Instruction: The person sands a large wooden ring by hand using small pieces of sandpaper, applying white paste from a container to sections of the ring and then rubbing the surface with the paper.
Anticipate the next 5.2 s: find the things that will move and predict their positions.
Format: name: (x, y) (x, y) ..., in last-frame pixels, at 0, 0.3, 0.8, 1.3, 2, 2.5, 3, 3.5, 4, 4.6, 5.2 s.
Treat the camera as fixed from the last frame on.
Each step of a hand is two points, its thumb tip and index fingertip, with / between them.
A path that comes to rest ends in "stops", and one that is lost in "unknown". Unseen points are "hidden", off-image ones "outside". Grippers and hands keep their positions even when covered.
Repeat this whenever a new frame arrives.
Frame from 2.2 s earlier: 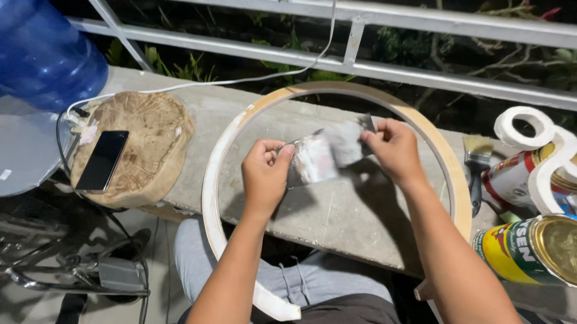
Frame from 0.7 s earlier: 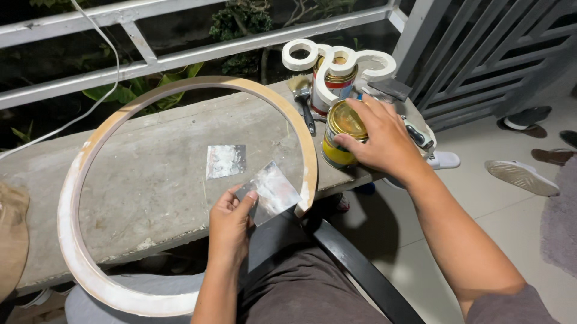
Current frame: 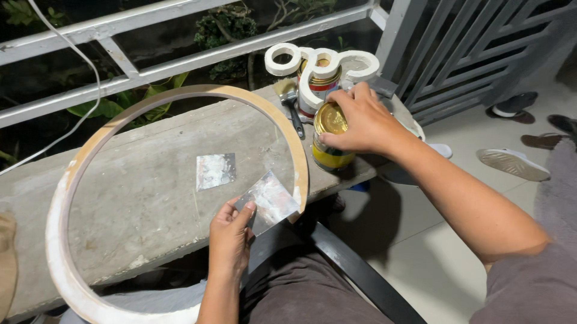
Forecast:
larger metal putty scraper: (267, 202) (268, 204) (270, 203) (277, 197) (276, 174) (284, 158) (284, 158) (292, 154) (286, 154) (295, 146) (298, 143)
round gold can lid: (333, 119) (350, 104) (378, 148) (377, 154) stops
green-handled screwdriver: (399, 126) (399, 126) (399, 126) (391, 119) (464, 102) (439, 82) (389, 92) (408, 80) (385, 97) (433, 76) (422, 81)
left hand: (251, 202)/(246, 197) (251, 204)/(245, 198) (253, 202)/(251, 199) (263, 197)/(263, 194) (264, 179)/(249, 196) (274, 160)/(271, 157) (276, 159)/(273, 157) (285, 154)/(280, 144) (280, 153)/(274, 149) (288, 147)/(285, 144) (291, 143)/(288, 141)
right hand: (320, 140)/(327, 102) (333, 122)/(348, 78) (407, 132)/(382, 131) (407, 131)/(413, 120) (497, 109)/(515, 99) (468, 70)/(488, 44) (401, 75)/(412, 48) (437, 58)/(451, 38) (415, 82)/(419, 60) (486, 57)/(494, 36) (463, 68)/(475, 35)

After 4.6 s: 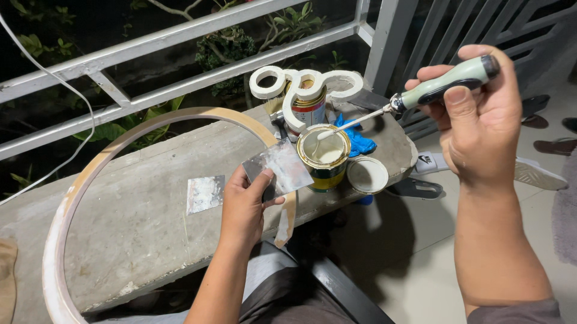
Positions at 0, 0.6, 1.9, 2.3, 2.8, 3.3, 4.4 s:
larger metal putty scraper: (278, 170) (280, 167) (290, 167) (287, 172) (286, 171) (288, 177) (275, 155)
green-handled screwdriver: (404, 102) (384, 112) (380, 122) (376, 139) (374, 148) (377, 156) (394, 165)
left hand: (270, 171)/(268, 168) (272, 167)/(270, 166) (281, 167)/(278, 161) (279, 171)/(274, 167) (277, 168)/(273, 165) (280, 173)/(276, 172) (267, 152)/(264, 149)
right hand: (451, 85)/(463, 60) (422, 100)/(435, 64) (414, 107)/(420, 106) (399, 146)/(391, 123) (402, 158)/(384, 137) (405, 163)/(389, 148) (407, 176)/(396, 156)

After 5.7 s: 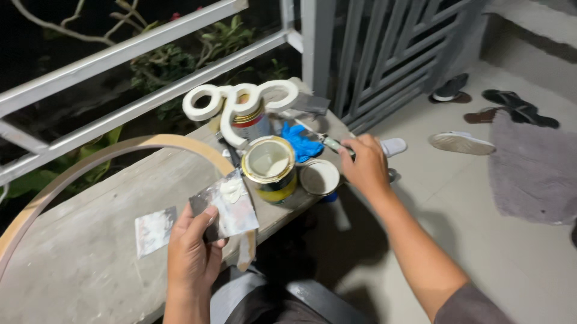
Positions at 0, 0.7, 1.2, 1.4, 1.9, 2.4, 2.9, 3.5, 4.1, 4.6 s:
larger metal putty scraper: (225, 206) (223, 208) (214, 213) (215, 216) (210, 218) (206, 218) (103, 245) (56, 313) (42, 317) (26, 310)
smaller metal putty scraper: (156, 230) (156, 230) (156, 230) (156, 230) (156, 230) (156, 230) (155, 230) (155, 229) (145, 217) (111, 242)
round gold can lid: (319, 177) (327, 163) (264, 152) (264, 157) stops
left hand: (216, 207)/(209, 196) (214, 209)/(208, 198) (204, 215)/(201, 203) (205, 216)/(202, 210) (200, 219)/(196, 214) (194, 221)/(191, 214) (87, 257)/(81, 245) outside/(42, 319) outside/(30, 322) (6, 317)/(17, 309)
right hand: (341, 150)/(342, 141) (342, 169)/(344, 154) (283, 165)/(275, 164) (286, 167)/(278, 175) (271, 171)/(268, 145) (262, 170)/(260, 122) (224, 192)/(224, 178) (162, 249)/(155, 207) (136, 217)/(138, 211) (104, 240)/(96, 236)

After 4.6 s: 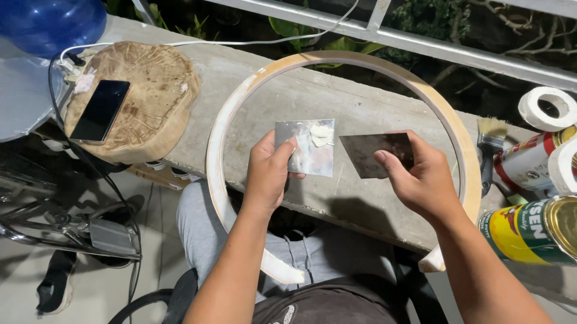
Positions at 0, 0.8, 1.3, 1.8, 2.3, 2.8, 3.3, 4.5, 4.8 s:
larger metal putty scraper: (305, 148) (332, 166) (318, 163) (297, 164) (197, 183) (197, 210) (206, 220) (208, 254) (208, 265)
smaller metal putty scraper: (376, 155) (379, 164) (340, 169) (313, 180) (300, 195) (290, 241) (313, 245) (289, 97) (278, 75)
left hand: (295, 140)/(300, 141) (319, 164)/(324, 172) (305, 160)/(315, 160) (280, 161)/(288, 162) (179, 189)/(175, 178) (178, 215)/(178, 200) (185, 227)/(185, 211) (188, 255)/(190, 257) (187, 264)/(193, 249)
right hand: (382, 152)/(382, 144) (389, 160)/(389, 162) (362, 167)/(346, 168) (340, 186)/(314, 186) (303, 187)/(305, 183) (295, 223)/(302, 228) (319, 235)/(314, 218) (294, 93)/(301, 96) (284, 74)/(281, 59)

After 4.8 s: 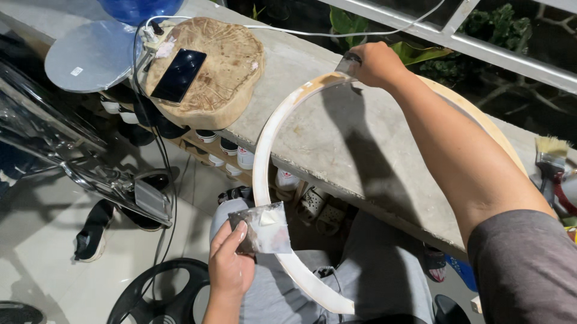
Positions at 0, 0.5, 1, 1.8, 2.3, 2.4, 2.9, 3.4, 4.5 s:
larger metal putty scraper: (261, 229) (247, 232) stops
smaller metal putty scraper: (349, 65) (348, 64) (340, 68) (307, 79) (271, 105) (268, 102) (344, 85) (324, 101) (297, 112)
left hand: (243, 225)/(248, 213) (228, 230)/(232, 225) (233, 228)/(238, 218) (232, 229)/(236, 221) (231, 228)/(235, 219) (230, 229)/(235, 220) (229, 229)/(233, 220) (227, 231)/(231, 219) (229, 227)/(236, 212)
right hand: (353, 65)/(351, 51) (355, 68)/(356, 68) (350, 71)/(352, 74) (324, 85)/(319, 89) (279, 107)/(269, 112) (270, 104)/(257, 102) (346, 79)/(350, 78) (327, 103)/(328, 94) (300, 111)/(298, 109)

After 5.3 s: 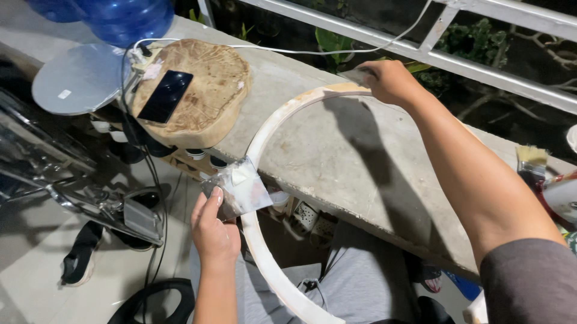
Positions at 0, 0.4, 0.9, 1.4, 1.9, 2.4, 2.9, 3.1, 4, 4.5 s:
larger metal putty scraper: (238, 189) (230, 191) (243, 189) (238, 188) (241, 187) (241, 188) (231, 182) (249, 181) (292, 160) (314, 190)
smaller metal putty scraper: (359, 76) (343, 85) (339, 99) (363, 85) (322, 90) (312, 104) (294, 128) (290, 166) (378, 144) (370, 76)
left hand: (218, 192)/(220, 186) (211, 197)/(213, 198) (225, 193)/(222, 181) (220, 190)/(222, 181) (222, 191)/(223, 194) (223, 192)/(225, 187) (215, 183)/(219, 183) (234, 177)/(242, 178) (273, 156)/(280, 176) (301, 181)/(307, 191)
right hand: (369, 75)/(358, 70) (356, 84)/(337, 83) (347, 110)/(333, 102) (372, 86)/(376, 88) (330, 85)/(333, 85) (291, 103)/(294, 98) (303, 133)/(283, 123) (312, 166)/(286, 169) (382, 147)/(358, 143) (376, 79)/(369, 71)

